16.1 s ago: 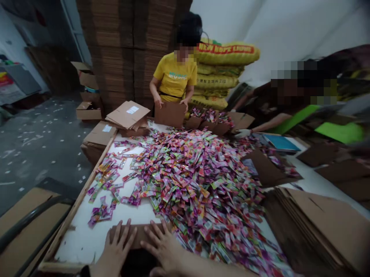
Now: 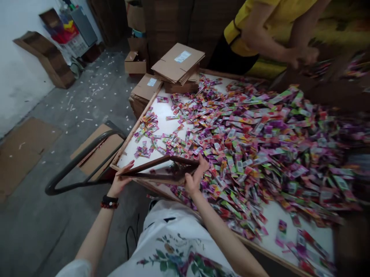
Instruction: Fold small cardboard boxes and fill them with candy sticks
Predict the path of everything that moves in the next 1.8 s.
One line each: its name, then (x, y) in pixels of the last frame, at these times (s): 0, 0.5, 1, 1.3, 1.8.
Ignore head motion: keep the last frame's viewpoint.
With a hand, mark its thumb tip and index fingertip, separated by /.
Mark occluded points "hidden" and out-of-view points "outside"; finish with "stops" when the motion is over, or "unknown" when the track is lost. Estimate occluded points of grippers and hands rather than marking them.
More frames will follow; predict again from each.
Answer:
small brown cardboard box: (161, 171) (155, 160) (161, 167) (160, 168) (165, 168)
left hand: (131, 177)/(134, 166) (135, 162)/(126, 151) (151, 166)/(147, 153) (152, 173)/(156, 154) (169, 180)/(161, 157)
right hand: (189, 172)/(200, 153) (164, 161)/(181, 152) (176, 166)/(180, 153) (172, 166)/(172, 153) (183, 189)/(170, 166)

